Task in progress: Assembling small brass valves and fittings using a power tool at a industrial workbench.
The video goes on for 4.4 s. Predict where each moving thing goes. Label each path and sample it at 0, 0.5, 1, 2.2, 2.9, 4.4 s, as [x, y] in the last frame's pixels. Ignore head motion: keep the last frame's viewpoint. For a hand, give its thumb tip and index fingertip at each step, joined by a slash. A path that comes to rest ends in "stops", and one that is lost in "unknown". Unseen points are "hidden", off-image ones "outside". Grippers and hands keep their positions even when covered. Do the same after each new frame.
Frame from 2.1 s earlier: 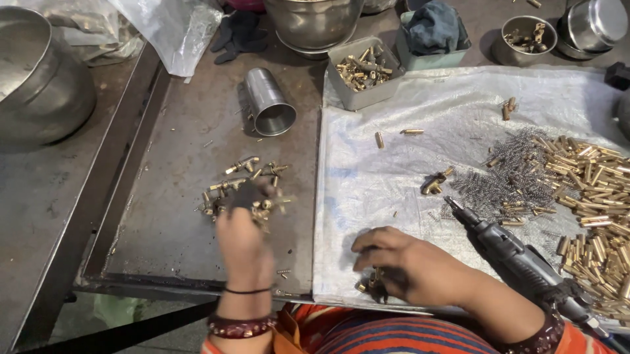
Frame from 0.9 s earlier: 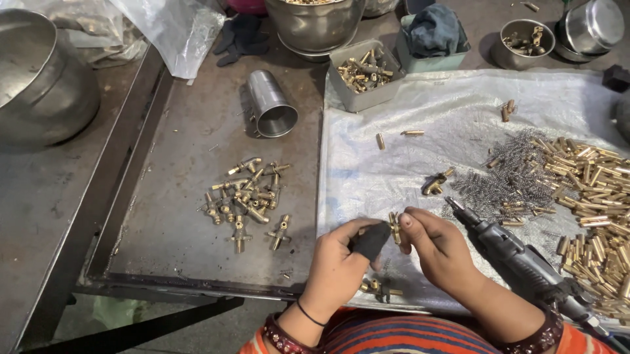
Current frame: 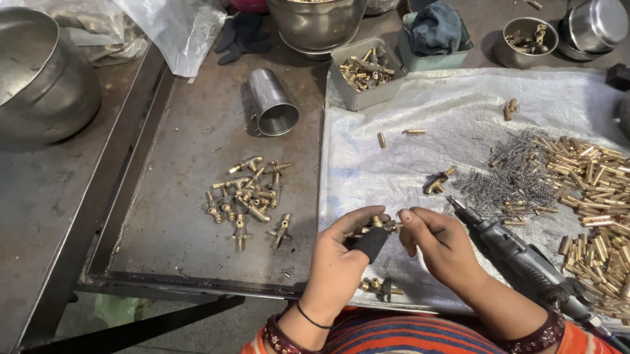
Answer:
grey power screwdriver: [524, 262] [524, 262] [524, 262] [524, 262] [524, 262] [605, 292]
brass valve: [382, 225] [318, 229] [257, 233] [257, 233] [257, 233] hidden
brass valve: [381, 288] [373, 284] [378, 240] [386, 234] [380, 231] hidden
left hand: [371, 246]/[384, 210] [282, 209]/[287, 185] [359, 250]/[377, 228] [368, 237]/[386, 232] [371, 246]/[380, 216] [496, 320]/[514, 272]
right hand: [405, 216]/[406, 242] [376, 298]/[369, 282] [391, 241]/[387, 224] [399, 232]/[402, 234] [406, 219]/[404, 243] [560, 318]/[529, 233]

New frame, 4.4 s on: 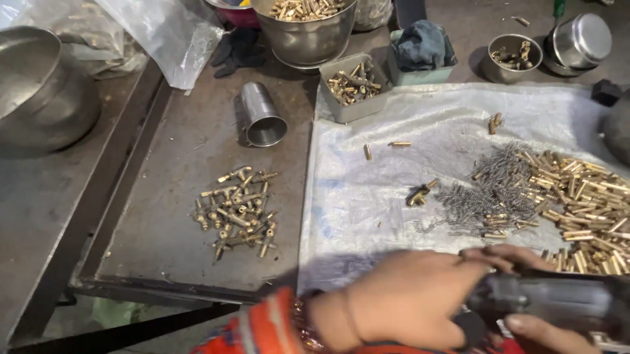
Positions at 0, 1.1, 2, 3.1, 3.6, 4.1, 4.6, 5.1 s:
grey power screwdriver: [561, 300] [528, 260] [552, 293] [557, 289] [563, 287] [548, 263] [477, 266] [479, 246]
brass valve: hidden hidden [394, 234] [396, 252] [396, 253] [399, 248] [401, 243] [403, 238]
left hand: [455, 323]/[476, 277] [525, 314]/[548, 244] [402, 193]/[444, 226] [420, 244]/[457, 238] [416, 235]/[454, 238] [387, 218]/[399, 191] [407, 245]/[387, 236] [392, 175]/[442, 195]
right hand: [521, 325]/[500, 241] [471, 262]/[470, 237] [507, 319]/[533, 268] [531, 313]/[539, 259] [532, 314]/[531, 262] [507, 266]/[494, 251] [501, 289]/[498, 289] [436, 267]/[439, 223]

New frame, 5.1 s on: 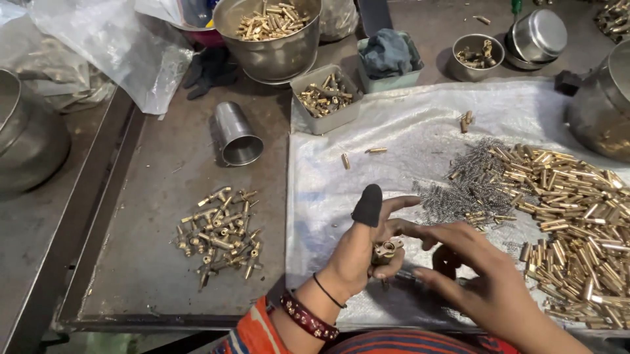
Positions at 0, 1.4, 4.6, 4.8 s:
left hand: [368, 190]/[420, 203] [343, 217]/[352, 213] unknown

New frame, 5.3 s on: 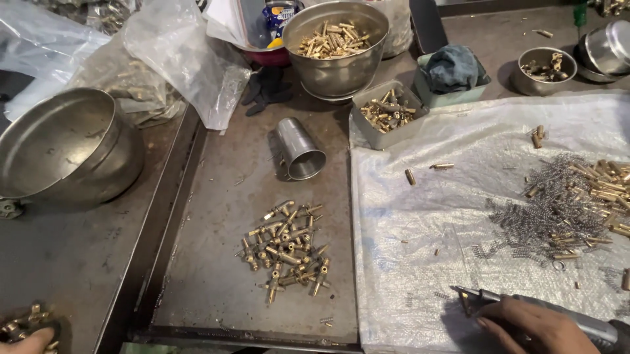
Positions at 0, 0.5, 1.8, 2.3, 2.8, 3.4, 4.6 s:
handful of brass valves: [27, 317] [35, 315] [421, 278] [421, 278] [421, 278] [432, 283] [427, 293]
right hand: [487, 330]/[482, 314] [484, 327]/[482, 315] [498, 284]/[493, 268] [480, 304]/[474, 292] [494, 281]/[489, 263] [499, 289]/[491, 272] [493, 283]/[487, 290]

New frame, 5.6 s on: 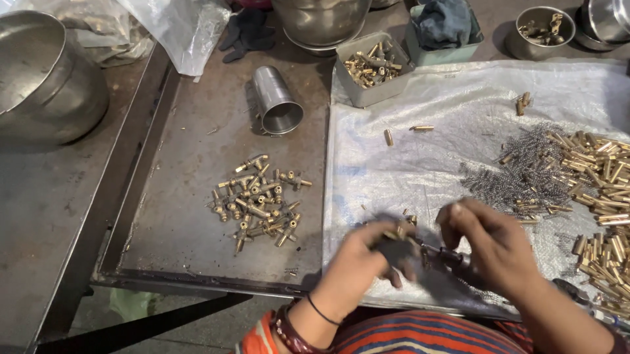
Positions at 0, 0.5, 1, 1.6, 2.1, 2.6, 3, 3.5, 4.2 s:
brass valve: [402, 234] [343, 230] [369, 247] hidden hidden hidden hidden hidden hidden
brass valve: hidden [398, 226] [414, 232] [412, 241] [411, 250] [410, 239] [367, 233] [213, 111] [193, 91]
left hand: [401, 249]/[411, 232] [331, 205]/[339, 214] [394, 254]/[401, 222] [390, 259]/[403, 236] [387, 250]/[402, 247] [393, 249]/[397, 220] [358, 225]/[371, 220] [211, 104]/[216, 101] [333, 212]/[344, 201]
right hand: [450, 216]/[440, 232] [419, 256]/[402, 236] [434, 230]/[423, 223] [428, 232]/[424, 255] [422, 249]/[425, 251] [433, 230]/[429, 255] [429, 236]/[420, 248] [433, 246]/[430, 247] [404, 251]/[390, 222]

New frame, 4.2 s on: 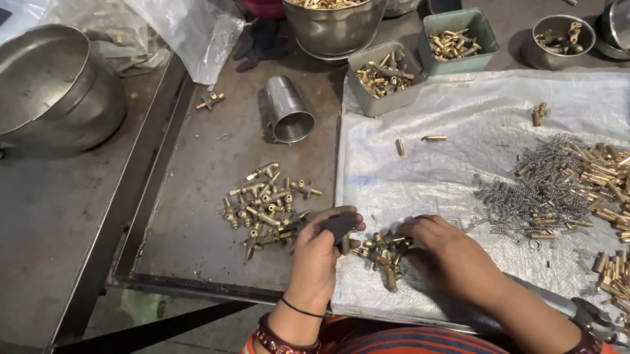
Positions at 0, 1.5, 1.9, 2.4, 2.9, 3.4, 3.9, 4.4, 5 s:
brass valve: [402, 242] [443, 226] [414, 250] [409, 239] [410, 253] [404, 246] [329, 262] [351, 274] [365, 286]
brass valve: hidden [399, 233] [399, 233] [399, 233] [399, 233] [400, 233] [400, 233] [415, 229] [407, 239]
left hand: [341, 223]/[353, 211] [263, 206]/[272, 181] [392, 253]/[411, 233] [398, 254]/[397, 231] [390, 259]/[407, 255] [389, 266]/[404, 233] [317, 219]/[335, 221] [352, 242]/[366, 233] [373, 256]/[388, 234]
right hand: [412, 263]/[399, 233] [455, 224]/[443, 211] [425, 249]/[415, 234] [431, 242]/[423, 265] [425, 252]/[426, 254] [432, 236]/[427, 263] [425, 272]/[410, 239] [435, 241]/[431, 226] [414, 238]/[407, 223]

